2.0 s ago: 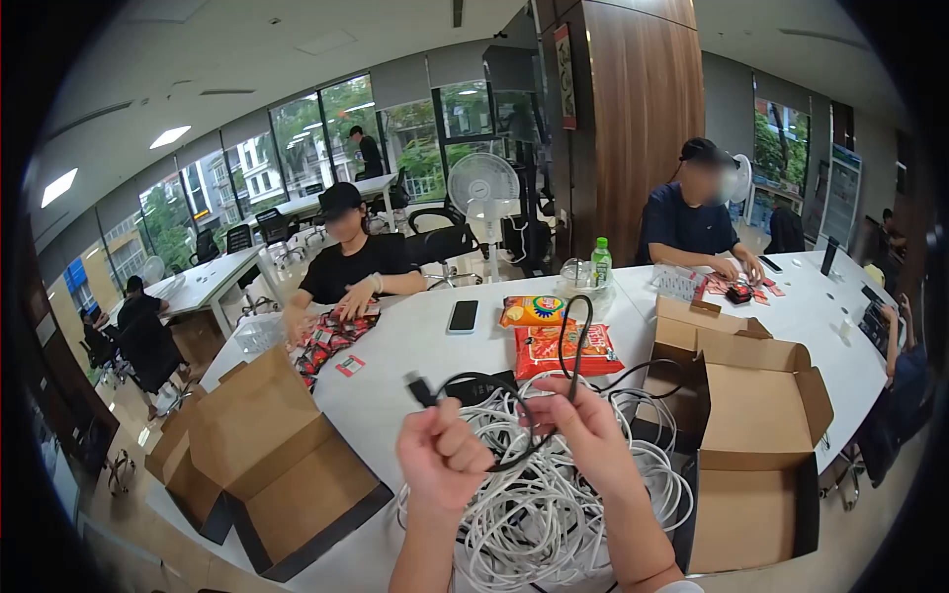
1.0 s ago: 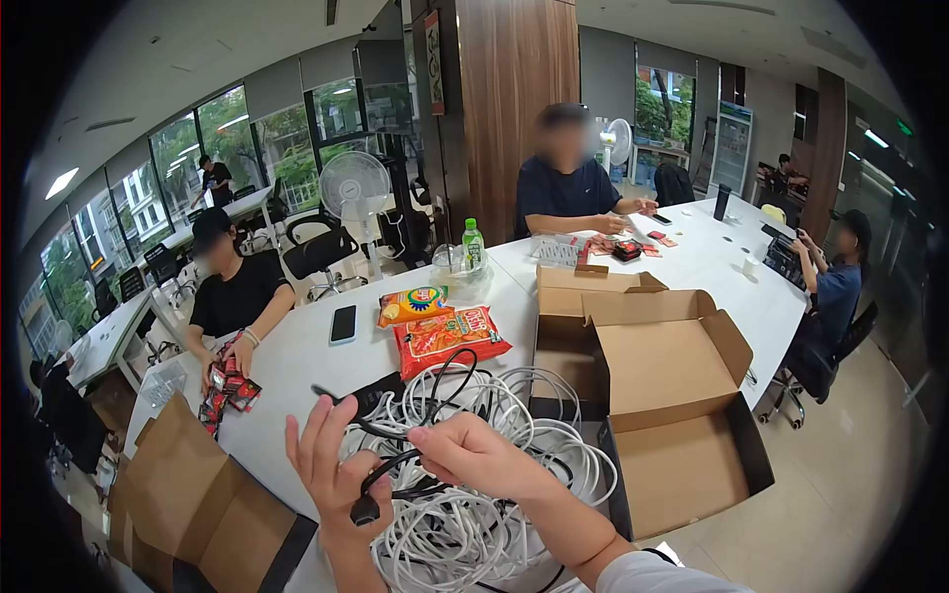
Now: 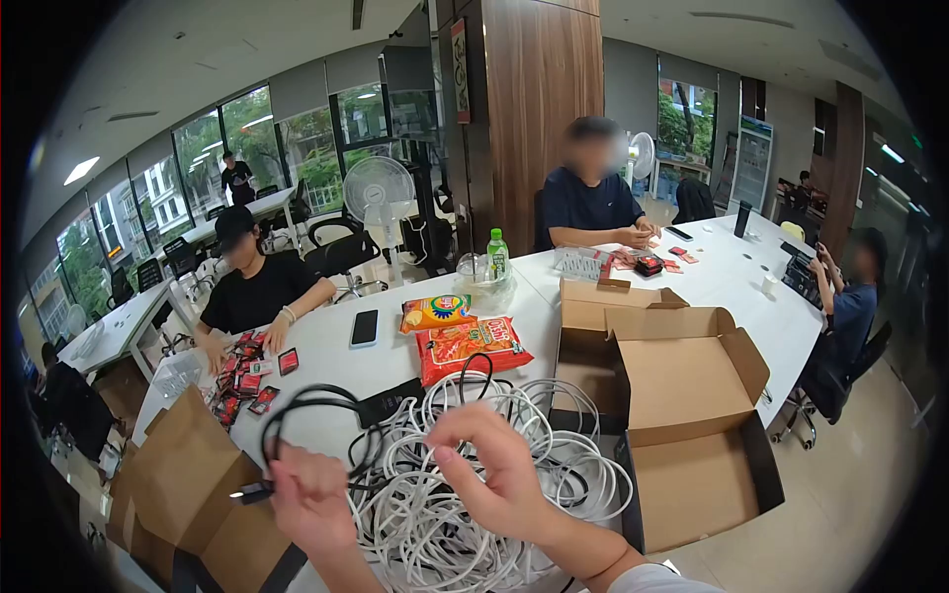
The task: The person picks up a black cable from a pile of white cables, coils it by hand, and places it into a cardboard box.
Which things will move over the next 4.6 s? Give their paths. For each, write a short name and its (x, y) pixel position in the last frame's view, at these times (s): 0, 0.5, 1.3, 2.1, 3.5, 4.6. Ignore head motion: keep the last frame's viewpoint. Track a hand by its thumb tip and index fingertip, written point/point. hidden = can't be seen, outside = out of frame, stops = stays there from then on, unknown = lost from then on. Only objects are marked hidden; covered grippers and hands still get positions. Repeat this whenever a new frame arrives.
black HDMI cable: (317, 408) (271, 450) (385, 447) (385, 470) (398, 496) (419, 474)
left hand: (270, 465)/(292, 475) (232, 517)/(226, 497) (343, 444)/(340, 442) (366, 435)/(378, 426) (403, 464)/(407, 470) (349, 505)/(385, 508)
right hand: (444, 452)/(433, 433) (420, 431)/(384, 420) (433, 447)/(411, 448) (409, 482)/(411, 518) (419, 536)/(454, 564) (481, 435)/(499, 488)

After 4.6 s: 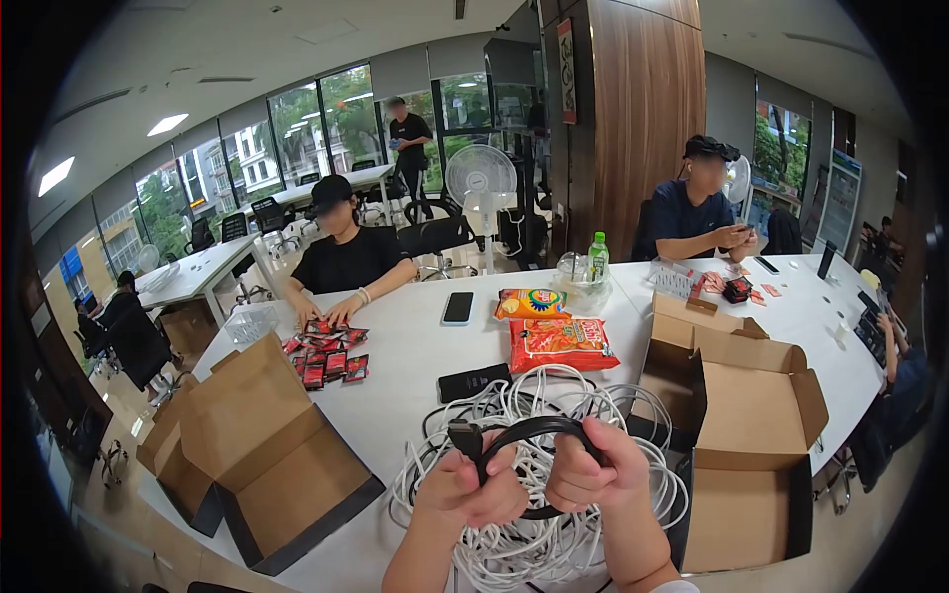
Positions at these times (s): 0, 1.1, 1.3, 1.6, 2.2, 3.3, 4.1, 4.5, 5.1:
black HDMI cable: (531, 445) (385, 390) (354, 416) (311, 443) (512, 444) (519, 448) (523, 455) (496, 456) (383, 455)
left hand: (456, 467)/(485, 475) (323, 438)/(353, 431) (292, 474)/(318, 472) (243, 488)/(260, 493) (450, 410)/(465, 434) (502, 432)/(500, 430) (540, 436)/(531, 419) (513, 417)/(519, 408) (369, 402)/(385, 380)
right hand: (595, 416)/(599, 469) (500, 447)/(476, 422) (482, 474)/(471, 443) (571, 461)/(529, 414) (574, 402)/(553, 401) (563, 429)/(561, 453) (554, 452)/(550, 456) (533, 459)/(529, 458) (504, 474)/(502, 440)

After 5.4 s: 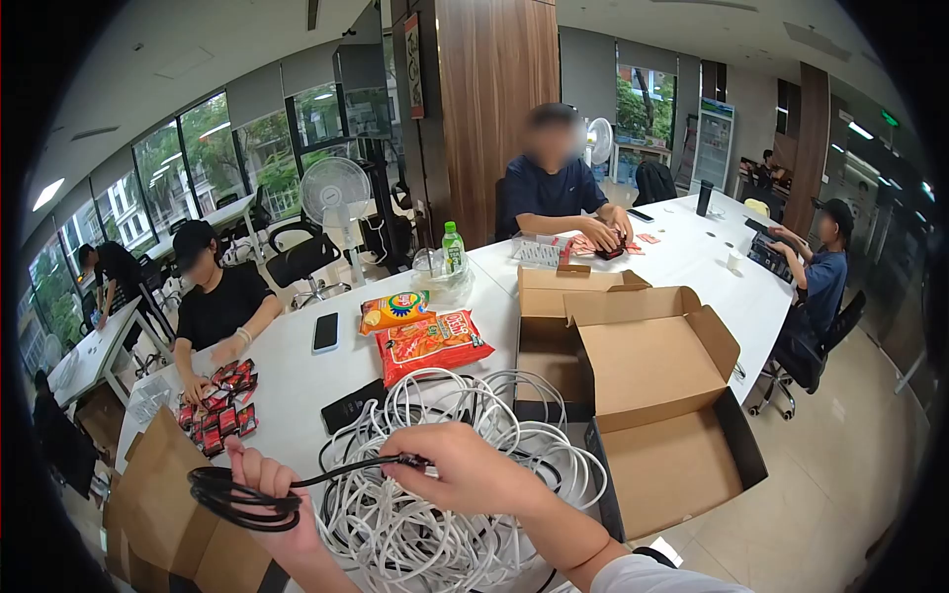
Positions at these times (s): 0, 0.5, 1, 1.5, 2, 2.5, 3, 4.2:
black HDMI cable: (252, 498) (289, 488) (309, 477) (321, 474) (406, 474) (375, 451) (351, 445) (334, 429)
left hand: (232, 459)/(232, 438) (268, 449)/(269, 429) (282, 454)/(271, 446) (289, 465)/(285, 464) (393, 484)/(383, 467) (391, 470)/(375, 464) (308, 449)/(329, 449) (261, 461)/(294, 479)
right hand: (395, 475)/(391, 460) (410, 550)/(358, 533) (345, 521)/(353, 447) (351, 480)/(358, 437) (368, 416)/(387, 419) (379, 408)/(380, 384) (398, 403)/(368, 413) (371, 448)/(375, 377)

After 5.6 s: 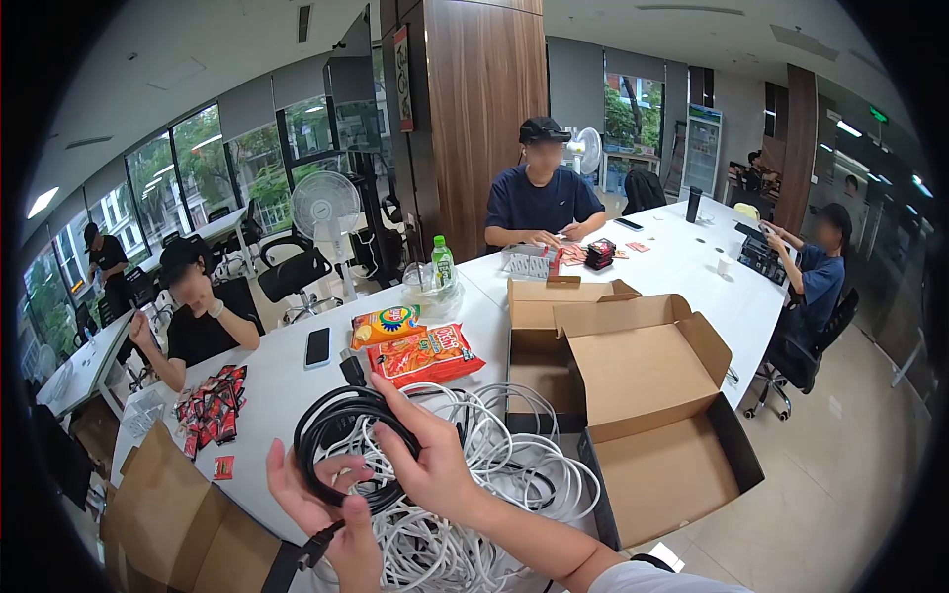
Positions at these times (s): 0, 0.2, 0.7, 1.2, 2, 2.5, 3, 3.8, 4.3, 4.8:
black HDMI cable: (353, 445) (369, 425) (393, 414) (353, 442) (322, 479) (263, 507) (225, 513) (223, 515) (197, 511) (197, 506)
left hand: (351, 496)/(274, 439) (401, 512)/(303, 444) (352, 514)/(333, 473) (354, 479)/(334, 449) (317, 478)/(289, 489) (316, 456)/(307, 428) (329, 486)/(325, 430) (310, 456)/(310, 424) (333, 482)/(313, 450) (314, 475)/(301, 467)
right hand: (381, 430)/(379, 374) (399, 408)/(404, 357) (427, 396)/(435, 346) (402, 420)/(411, 367) (370, 494)/(367, 455) (364, 508)/(347, 480) (397, 481)/(403, 431) (363, 517)/(354, 489) (398, 469)/(409, 415) (419, 439)/(428, 387)

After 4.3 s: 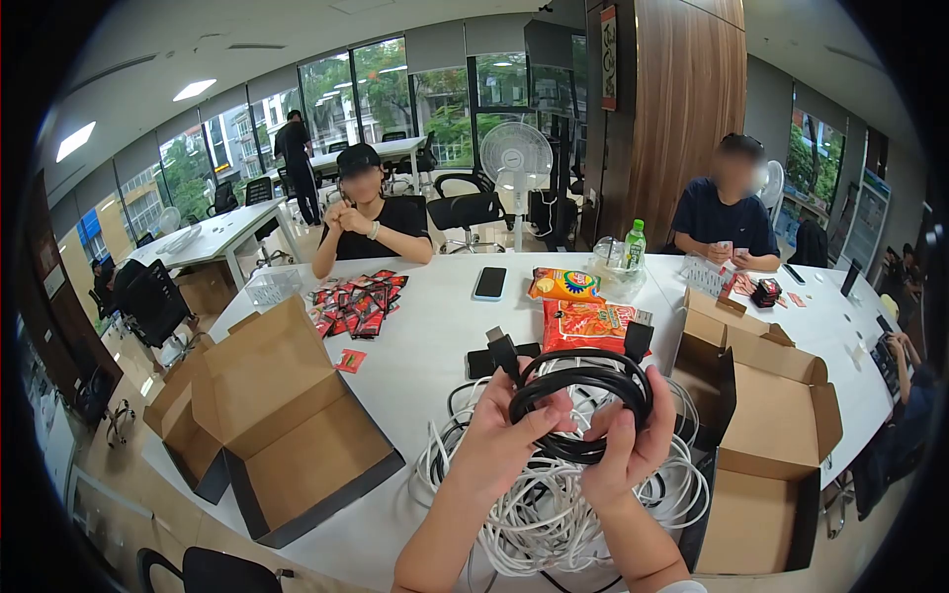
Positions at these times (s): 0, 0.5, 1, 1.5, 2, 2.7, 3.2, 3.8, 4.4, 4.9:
black HDMI cable: (580, 400) (605, 391) (544, 361) (550, 343) (674, 401) (738, 491) (719, 507) (736, 506) stops
black cable: hidden hidden hidden hidden hidden hidden hidden (633, 410) (628, 389) (604, 299)
left hand: (554, 410)/(542, 373) (551, 397)/(531, 386) (494, 386)/(474, 383) (501, 374)/(482, 337) (530, 404)/(503, 339) (506, 465)/(495, 405) (454, 458)/(459, 416) (417, 452)/(428, 419) (416, 423)/(426, 393) (457, 425)/(466, 397)
right hand: (625, 415)/(652, 367) (654, 392)/(672, 349) (580, 399)/(583, 341) (589, 377)/(596, 332) (716, 462)/(738, 416) (724, 524)/(735, 517) (725, 502)/(730, 478) (633, 370)/(633, 370) (621, 370)/(630, 367) (622, 298)/(626, 291)

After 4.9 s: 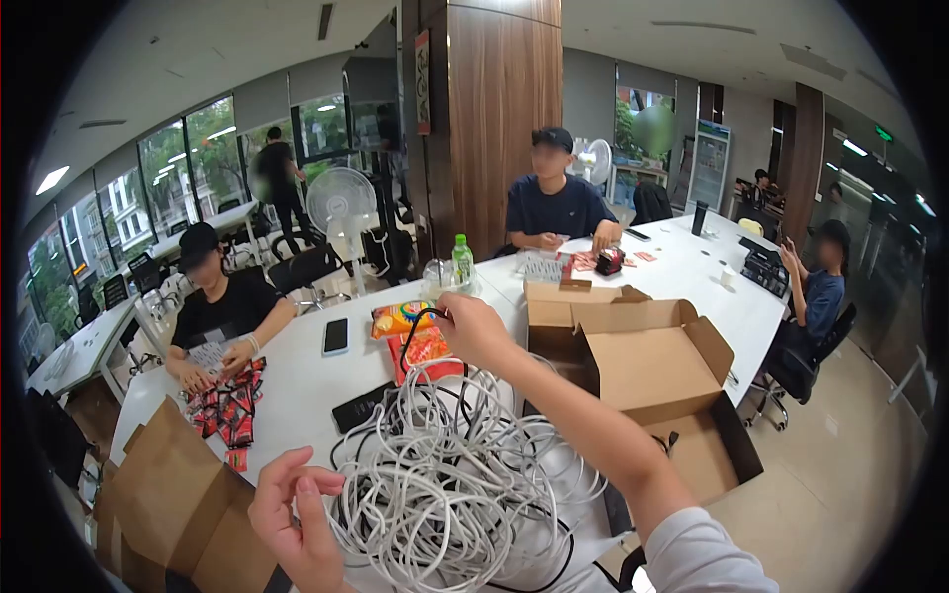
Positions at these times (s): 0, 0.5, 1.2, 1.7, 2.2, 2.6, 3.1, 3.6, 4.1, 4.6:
black cable: (424, 323) (424, 253) (362, 441) (414, 422) (507, 397) (410, 494) (378, 485) (413, 431) (511, 388) (363, 364)
left hand: (303, 479)/(303, 452) (358, 446)/(328, 409) (378, 446)/(360, 458) (380, 433)/(371, 451) (426, 473)/(412, 426) (418, 436)/(401, 410) (290, 443)/(346, 448) (380, 432)/(338, 379) (428, 449)/(379, 391) (286, 416)/(300, 402)
right hand: (441, 317)/(443, 310) (476, 214)/(475, 206) (377, 462)/(361, 439) (438, 363)/(448, 363) (550, 370)/(502, 334) (460, 526)/(429, 537) (434, 436)/(446, 402) (446, 375)/(443, 371) (509, 341)/(468, 334) (461, 393)/(416, 369)

